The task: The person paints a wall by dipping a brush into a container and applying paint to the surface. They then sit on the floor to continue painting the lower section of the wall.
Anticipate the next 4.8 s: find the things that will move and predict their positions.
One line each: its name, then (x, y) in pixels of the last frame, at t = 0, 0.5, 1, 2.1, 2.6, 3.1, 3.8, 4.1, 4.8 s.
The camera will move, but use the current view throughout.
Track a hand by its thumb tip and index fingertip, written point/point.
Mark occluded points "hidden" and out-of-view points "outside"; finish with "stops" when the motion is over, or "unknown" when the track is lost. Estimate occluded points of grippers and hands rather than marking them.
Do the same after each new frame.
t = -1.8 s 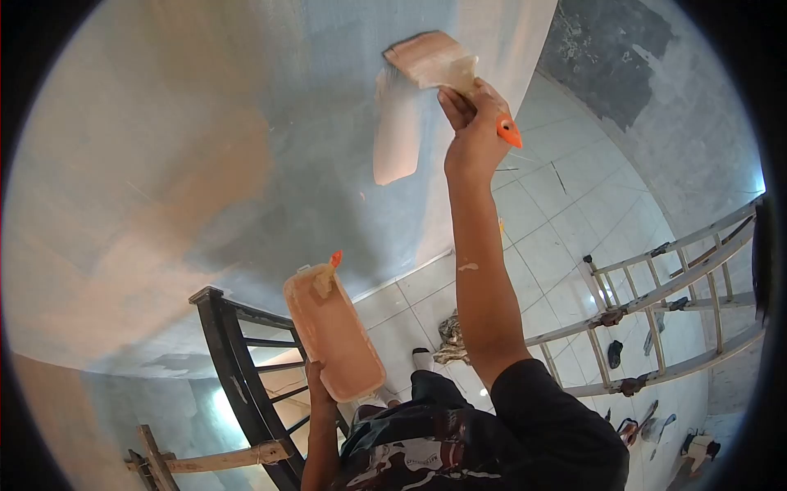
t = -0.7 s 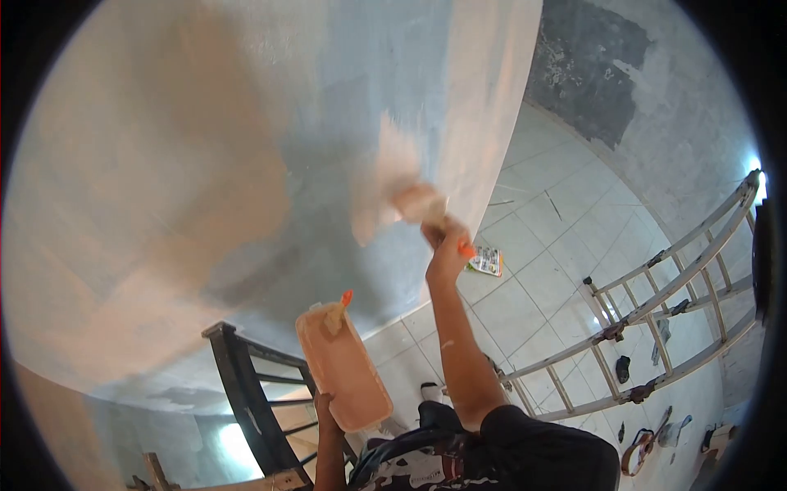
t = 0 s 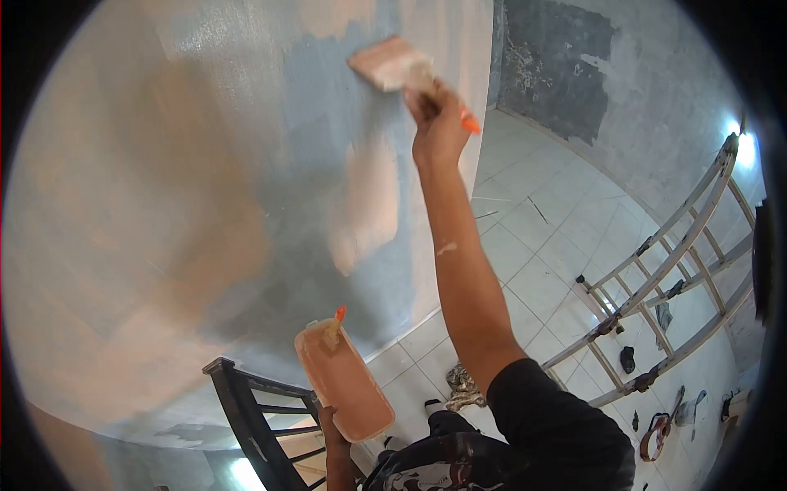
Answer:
wide paintbrush with orange handle tip: (407, 72) (416, 229) (433, 2) (428, 93) outside (463, 118) (474, 95) outside outside
rectangular plastic container of peach paint: (346, 382) (349, 384) (348, 375) (347, 373) (348, 375) (350, 375) (351, 377) (353, 367) (360, 366)
small paintbrush with orange handle tip: (334, 330) (343, 332) (339, 325) (341, 323) (342, 322) (346, 322) (347, 324) (350, 315) (357, 311)
left hand: (330, 408)/(337, 396) (334, 408)/(339, 396) (334, 401)/(338, 392) (334, 399)/(341, 385) (332, 401)/(337, 386) (333, 399)/(339, 385) (337, 401)/(343, 387) (335, 393)/(340, 378) (344, 391)/(343, 375)
right hand: (444, 87)/(432, 78) (432, 232)/(427, 230) (473, 16)/(459, 12) (454, 100)/(444, 95) outside (486, 120)/(475, 120) (495, 97)/(487, 94) outside (510, 2)/outside

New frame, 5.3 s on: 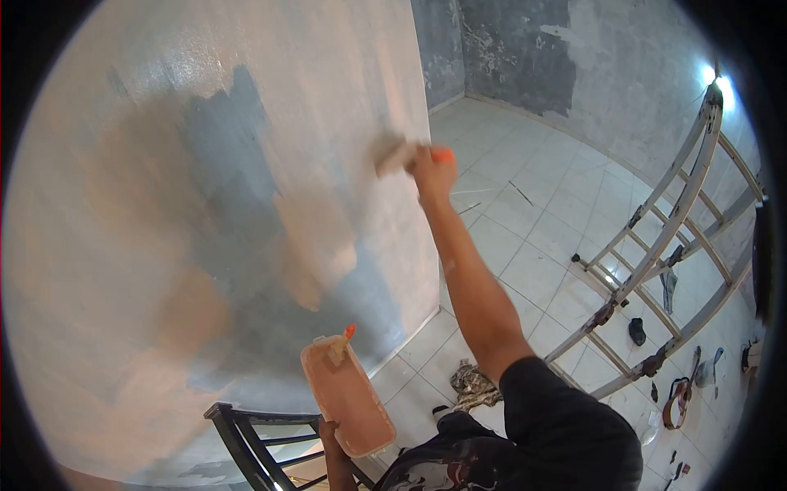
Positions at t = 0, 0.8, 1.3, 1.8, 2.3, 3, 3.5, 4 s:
wide paintbrush with orange handle tip: (403, 157) (385, 223) (356, 184) (339, 118) (275, 135) (256, 107) (349, 292) (304, 256)
rectangular plastic container of peach paint: (348, 396) (349, 403) (345, 408) (345, 409) (338, 413) (335, 424) (335, 439) (331, 442)
small paintbrush with orange handle tip: (341, 346) (340, 350) (334, 358) (335, 358) (327, 362) (322, 375) (324, 390) (318, 393)
left hand: (332, 423)/(335, 407) (337, 431)/(337, 413) (333, 436)/(333, 416) (328, 438)/(329, 421) (323, 440)/(325, 423) (322, 452)/(323, 434) (320, 464)/(322, 445) (320, 469)/(319, 448)
right hand: (421, 149)/(418, 155) (396, 222)/(393, 222) (382, 196)/(377, 190) (371, 120)/(362, 113) (305, 140)/(302, 138) (285, 106)/(282, 91) (361, 296)/(360, 290) (334, 270)/(332, 260)

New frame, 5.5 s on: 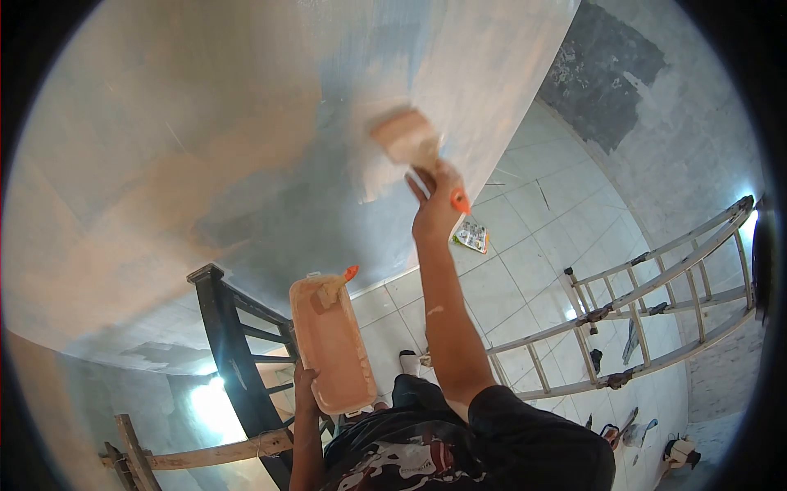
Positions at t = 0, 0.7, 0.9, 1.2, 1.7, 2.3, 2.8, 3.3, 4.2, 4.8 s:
wide paintbrush with orange handle tip: (414, 144) (417, 216) (413, 220) (390, 190) (392, 225) (324, 316) (326, 328) (355, 299) (433, 122) outside
rectangular plastic container of peach paint: (333, 345) (335, 340) (336, 339) (335, 345) (329, 348) (332, 334) (331, 330) (327, 318) (330, 308) (327, 311)
small paintbrush with orange handle tip: (336, 286) (341, 283) (339, 281) (338, 287) (329, 290) (330, 269) (326, 268) (318, 259) (329, 249) (324, 253)
left hand: (315, 373)/(317, 352) (316, 367)/(318, 347) (318, 366)/(319, 346) (318, 373)/(317, 349) (311, 375)/(311, 354) (320, 357)/(313, 340) (318, 356)/(310, 341) (312, 343)/(314, 326) stops
right hand: (444, 168)/(438, 160) (436, 226)/(432, 222) (427, 227)/(425, 223) (404, 198)/(403, 193) (411, 234)/(407, 231) (331, 301)/(332, 300) (333, 322)/(337, 319) (395, 294)/(384, 291) (461, 145)/(454, 138) outside

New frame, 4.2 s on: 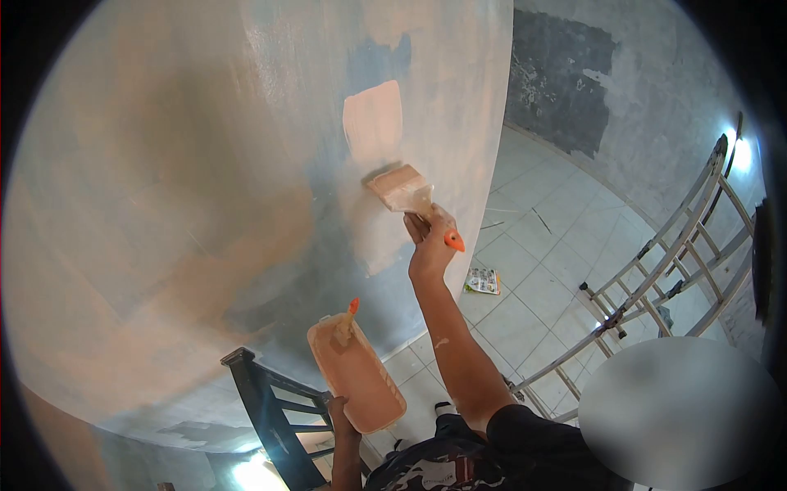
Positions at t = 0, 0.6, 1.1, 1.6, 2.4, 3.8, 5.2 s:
wide paintbrush with orange handle tip: (409, 196) (410, 54) (428, 38) (440, 157) (452, 184) (462, 161) outside
rectangular plastic container of peach paint: (357, 374) (354, 378) (355, 378) (361, 374) (364, 371) (375, 367) (362, 380)
small paintbrush with orange handle tip: (347, 323) (343, 327) (347, 327) (352, 324) (357, 319) (368, 319) (352, 331)
left hand: (343, 398)/(347, 388) (341, 402)/(345, 388) (341, 401)/(345, 388) (347, 396)/(350, 383) (352, 392)/(354, 380) (364, 391)/(365, 380) (348, 404)/(354, 393)
right hand: (436, 211)/(431, 205) (440, 63)/(433, 60) (453, 35)/(445, 38) (459, 160)/(453, 158) (473, 185)/(466, 183) (484, 177)/(476, 173) outside

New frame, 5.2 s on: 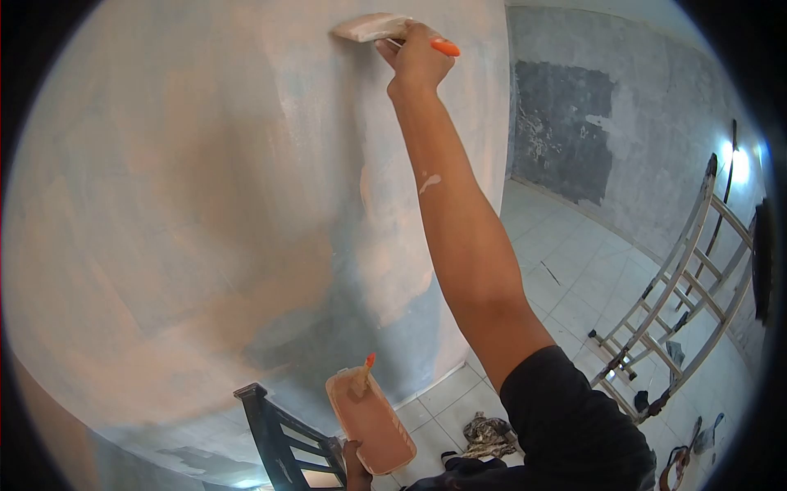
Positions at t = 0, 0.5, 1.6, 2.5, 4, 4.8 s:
wide paintbrush with orange handle tip: (387, 29) (396, 194) (374, 151) (412, 187) (438, 271) (462, 160)
rectangular plastic container of peach paint: (370, 421) (372, 425) (368, 435) (366, 440) (374, 428) (383, 412)
small paintbrush with orange handle tip: (363, 376) (365, 380) (360, 389) (360, 394) (374, 384) (383, 366)
left hand: (355, 441)/(361, 434) (355, 446)/(360, 438) (351, 457)/(356, 447) (351, 463)/(354, 453) (356, 449)/(362, 440) (368, 432)/(372, 423)
right hand: (409, 27)/(401, 26) (416, 192)/(409, 196) (394, 144)/(386, 147) (438, 204)/(431, 195) (452, 272)/(448, 271) (483, 165)/(477, 161)

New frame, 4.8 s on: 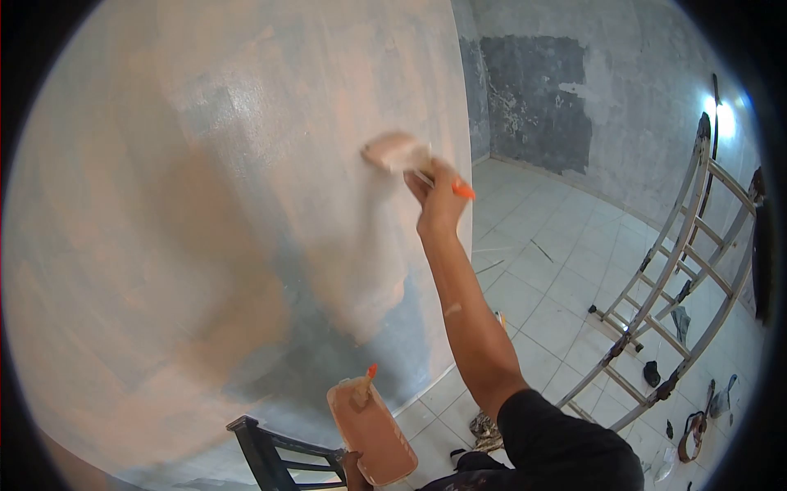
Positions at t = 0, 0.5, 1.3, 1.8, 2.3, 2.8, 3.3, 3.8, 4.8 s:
wide paintbrush with orange handle tip: (409, 158) (411, 216) (439, 286) (457, 216) (457, 245) (463, 279) (454, 188) (454, 303) (303, 277)
rectangular plastic container of peach paint: (371, 432) (373, 439) (375, 437) (388, 427) (395, 420) (402, 419) (400, 426) (386, 435) (385, 471)
small paintbrush with orange handle tip: (365, 385) (365, 393) (371, 388) (386, 377) (393, 371) (401, 371) (396, 376) (385, 385) (376, 424)
left hand: (357, 454)/(362, 442) (358, 463)/(364, 453) (359, 457)/(363, 446) (371, 445)/(376, 438) (383, 440)/(378, 432) (394, 440)/(383, 431) (384, 447)/(381, 436) (374, 459)/(369, 442) outside/(368, 478)
right hand: (435, 161)/(428, 156) (437, 228)/(433, 222) (457, 291)/(453, 288) (479, 227)/(473, 223) (469, 244)/(465, 244) (480, 285)/(475, 284) (477, 201)/(469, 198) (471, 305)/(466, 305) (329, 293)/(328, 286)

